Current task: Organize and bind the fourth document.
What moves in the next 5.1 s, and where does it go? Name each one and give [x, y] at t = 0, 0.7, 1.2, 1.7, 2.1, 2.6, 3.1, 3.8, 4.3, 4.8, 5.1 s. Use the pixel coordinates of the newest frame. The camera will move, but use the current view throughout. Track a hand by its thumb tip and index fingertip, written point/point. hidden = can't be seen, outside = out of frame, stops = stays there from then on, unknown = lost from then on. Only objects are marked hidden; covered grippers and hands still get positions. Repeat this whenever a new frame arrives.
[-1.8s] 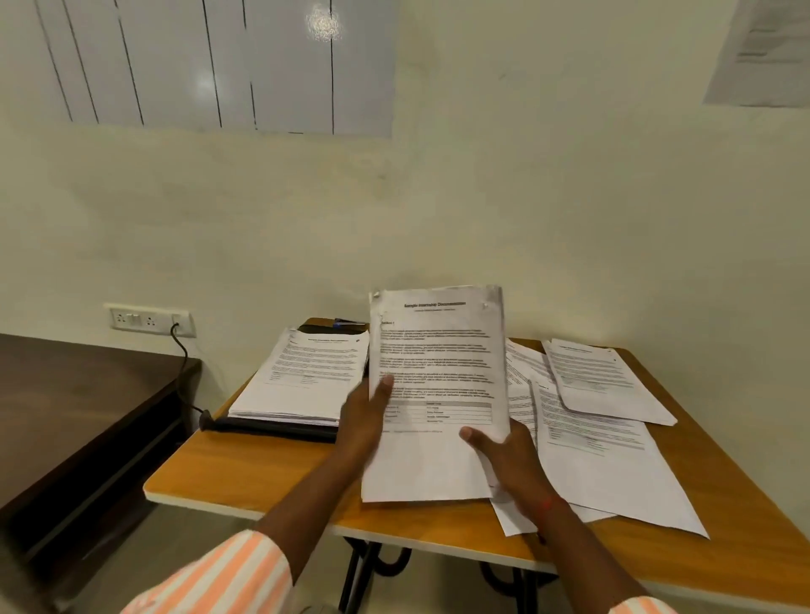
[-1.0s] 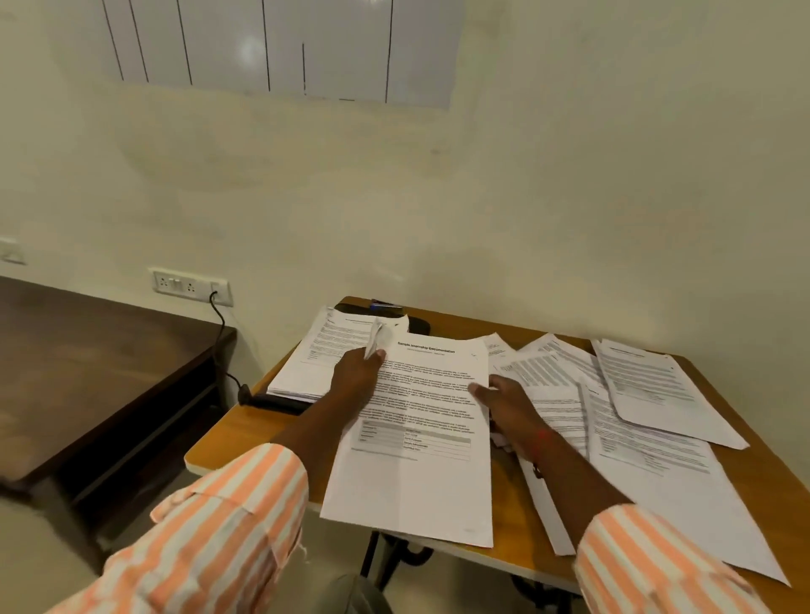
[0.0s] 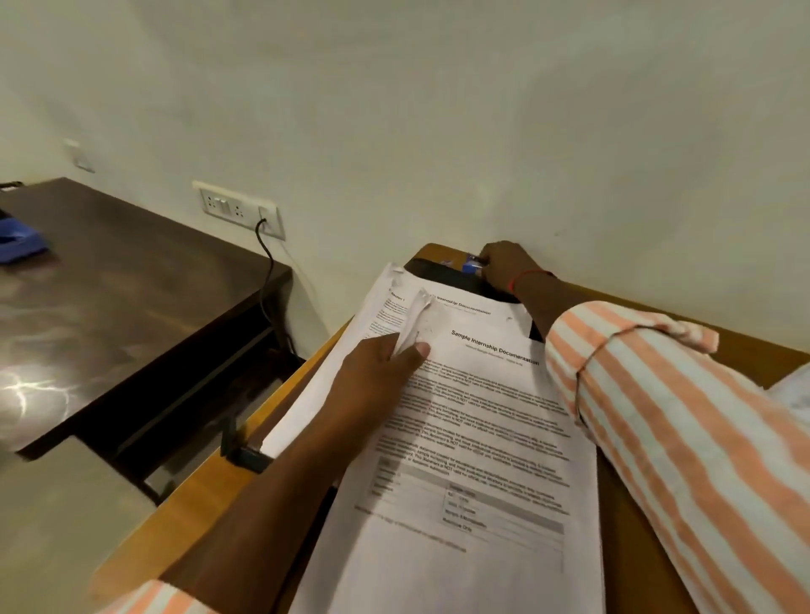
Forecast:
internship document paper stack: [468, 456] [468, 484] [466, 489] [467, 487] [468, 494] [464, 480] [460, 470] [483, 454] [441, 406] [430, 392] [432, 393]
small blue stapler: [476, 265] [473, 291] [449, 306] [451, 304] [455, 306] [499, 269] [481, 263] [485, 264] stops
left hand: [424, 341]/[427, 360] [420, 333]/[417, 342] [421, 322]/[414, 325] [421, 330]/[418, 335] [425, 336]/[423, 341] [422, 336]/[411, 349] [420, 336]/[417, 349] [405, 296]/[403, 328] [331, 359]/[343, 343] [351, 345]/[348, 358] [357, 341]/[357, 334]
right hand: [484, 272]/[488, 267] [477, 303]/[473, 277] [440, 322]/[422, 272] [435, 328]/[434, 292] [442, 330]/[439, 295] [514, 277]/[514, 271] [505, 268]/[500, 259] [589, 428]/[560, 422] [526, 383]/[521, 397] [500, 399]/[511, 397] [508, 403]/[514, 406]

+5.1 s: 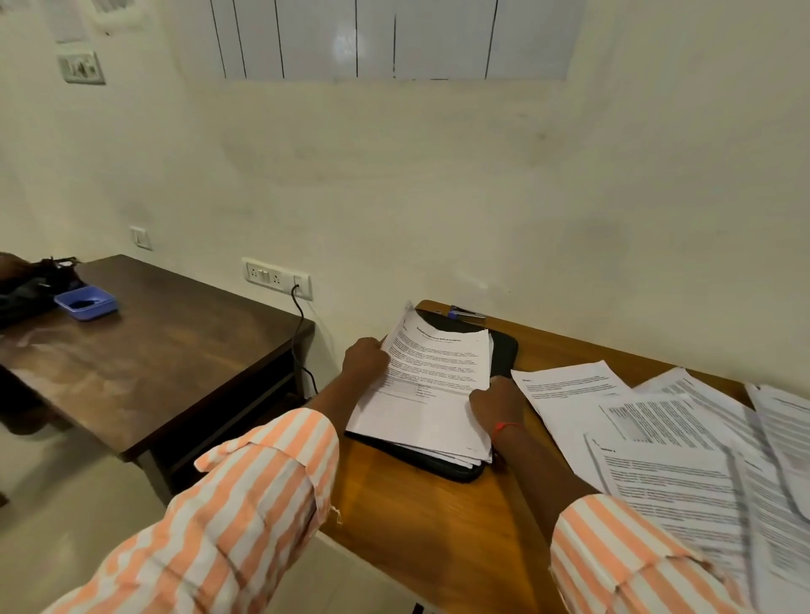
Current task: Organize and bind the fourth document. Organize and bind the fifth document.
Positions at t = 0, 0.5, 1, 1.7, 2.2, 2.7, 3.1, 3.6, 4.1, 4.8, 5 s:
education transcript title sheet: [787, 437] [787, 437] [787, 437] [787, 437] outside [741, 450] [677, 468] [643, 479] stops
printed white sheet: hidden hidden hidden hidden hidden hidden [760, 431] [760, 431] [735, 419] [762, 457] [753, 456]
printed white sheet: [671, 506] [671, 506] [671, 506] [692, 541] [807, 583] stops
left hand: [382, 356]/[381, 354] [391, 351]/[380, 360] [565, 415]/[552, 399] [620, 445]/[598, 419] [626, 463]/[604, 421] [618, 403]/[626, 407] [585, 426]/[584, 410] [569, 409]/[570, 411] [574, 399]/[577, 399] [567, 405]/[570, 411] [565, 405]/[569, 410]
right hand: [477, 392]/[481, 394] [476, 391]/[479, 385] [592, 431]/[605, 414] [638, 475]/[635, 476] [766, 480]/outside [613, 471]/[600, 461] [654, 444]/[649, 444] [690, 450]/[692, 464] [719, 456]/[705, 455] [765, 486]/outside [792, 499]/outside

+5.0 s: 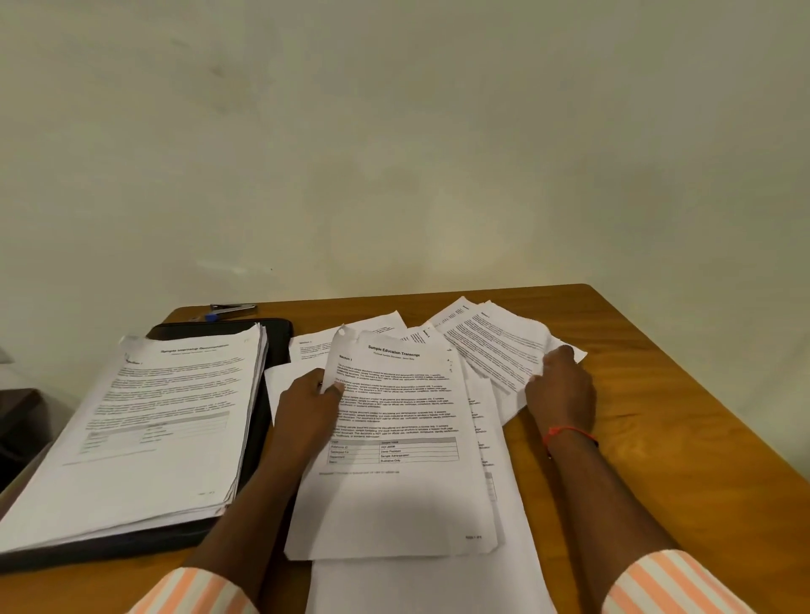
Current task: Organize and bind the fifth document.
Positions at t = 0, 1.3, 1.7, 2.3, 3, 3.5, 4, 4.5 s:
education transcript title sheet: [395, 441] [253, 326] [307, 344] [394, 431] [398, 437] [400, 437] [382, 409] [288, 357]
printed white sheet: [496, 357] [473, 403] [457, 412] [432, 450] hidden hidden hidden hidden
printed white sheet: hidden [540, 348] [540, 348] [540, 348] [507, 350] [541, 362] [533, 333] [501, 352]
left hand: [337, 379]/[345, 382] [207, 356]/[209, 352] [252, 354]/[253, 347] [343, 380]/[319, 353] [340, 385]/[338, 369] [338, 385]/[336, 368] [313, 375]/[312, 355] [270, 363]/[263, 347]
right hand: [532, 378]/[551, 361] [519, 356]/[518, 343] [513, 353]/[508, 349] [480, 344]/[461, 344] [504, 377]/[552, 353] [596, 368]/[621, 351] [590, 353]/[580, 346] [556, 347]/[549, 341]

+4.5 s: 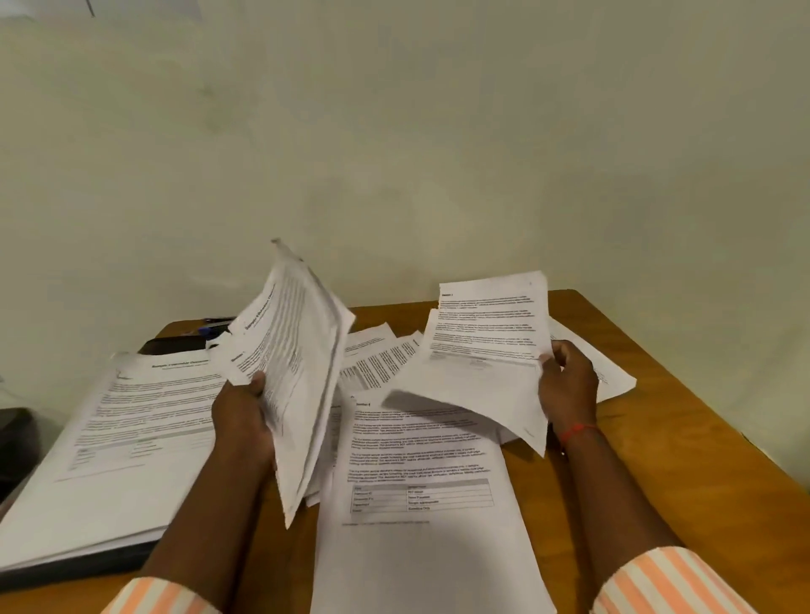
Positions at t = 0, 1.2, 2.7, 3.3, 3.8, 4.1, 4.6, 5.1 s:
education transcript title sheet: [281, 367] [375, 406] [381, 356] [379, 353] [363, 337] [320, 316] [347, 325] [387, 337]
printed white sheet: [487, 357] [406, 430] hidden hidden hidden hidden hidden hidden
printed white sheet: [576, 367] [576, 367] [528, 372] [524, 365] [583, 289] [497, 312] [461, 336] [371, 361]
left hand: [264, 374]/[256, 358] [303, 365]/[304, 351] [342, 385]/[331, 365] [340, 384]/[330, 365] [336, 377]/[329, 360] [321, 375]/[318, 361] [326, 371]/[320, 353] [318, 366]/[314, 350]
right hand: [544, 351]/[537, 345] [440, 372]/[428, 367] [525, 393]/[560, 377] [543, 385]/[551, 375] [620, 340]/[626, 338] [552, 336]/[556, 330] [513, 341]/[515, 332] [455, 357]/[450, 346]

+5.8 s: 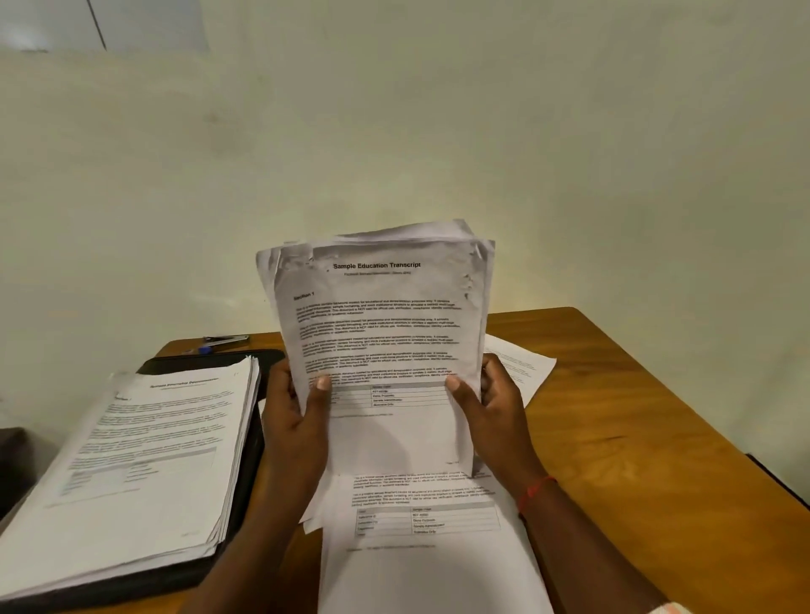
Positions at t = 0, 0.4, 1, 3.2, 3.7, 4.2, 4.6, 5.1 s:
education transcript title sheet: [383, 361] [390, 354] [372, 340] hidden hidden [349, 349] [396, 383] [407, 362]
printed white sheet: [516, 370] [516, 370] [516, 370] [558, 328] [456, 338] [448, 366] [399, 390] hidden
right hand: [451, 376]/[456, 362] [450, 383]/[456, 358] [472, 364]/[474, 379] [572, 360]/[594, 351] [500, 366]/[515, 346] [475, 381]/[482, 360] [474, 371]/[449, 368] [453, 381]/[464, 352]

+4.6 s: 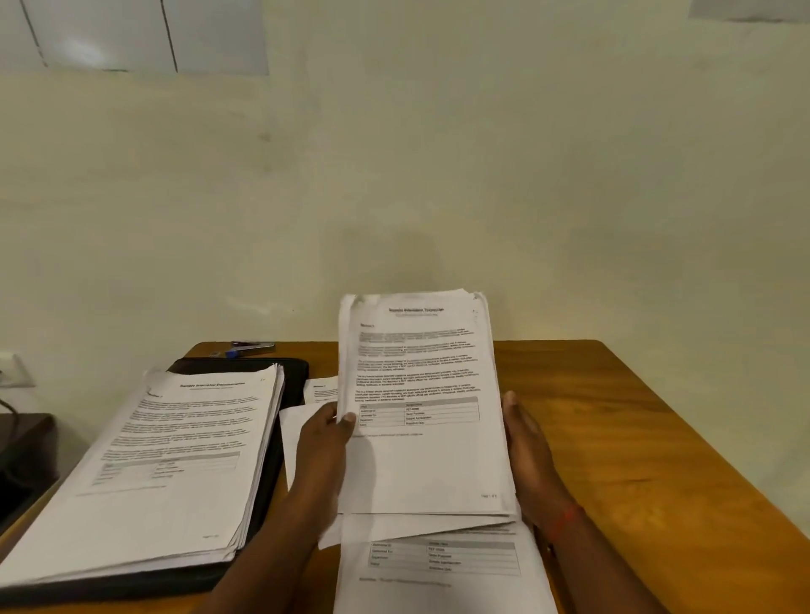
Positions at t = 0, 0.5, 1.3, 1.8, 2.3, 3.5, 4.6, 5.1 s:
education transcript title sheet: [421, 403] [436, 384] [413, 365] [354, 352] [354, 356] [302, 353] [266, 349] [269, 346]
printed white sheet: [443, 557] [443, 557] [443, 557] [435, 581] [477, 516] [484, 491] [475, 554] [512, 485]
printed white sheet: hidden hidden hidden hidden [414, 557] [414, 557] [439, 488] [502, 468]
left hand: [347, 414]/[357, 403] [350, 394]/[346, 374] [356, 404]/[352, 383] [328, 407]/[319, 391] [330, 413]/[325, 401] [322, 417]/[318, 403] [287, 407]/[291, 402] [289, 405]/[291, 404]
right hand: [501, 397]/[475, 393] [481, 407]/[492, 378] [472, 403]/[465, 403] [453, 505]/[489, 478] [499, 430]/[507, 428] [525, 417]/[532, 408] [475, 475]/[496, 452] [549, 429]/[577, 423]

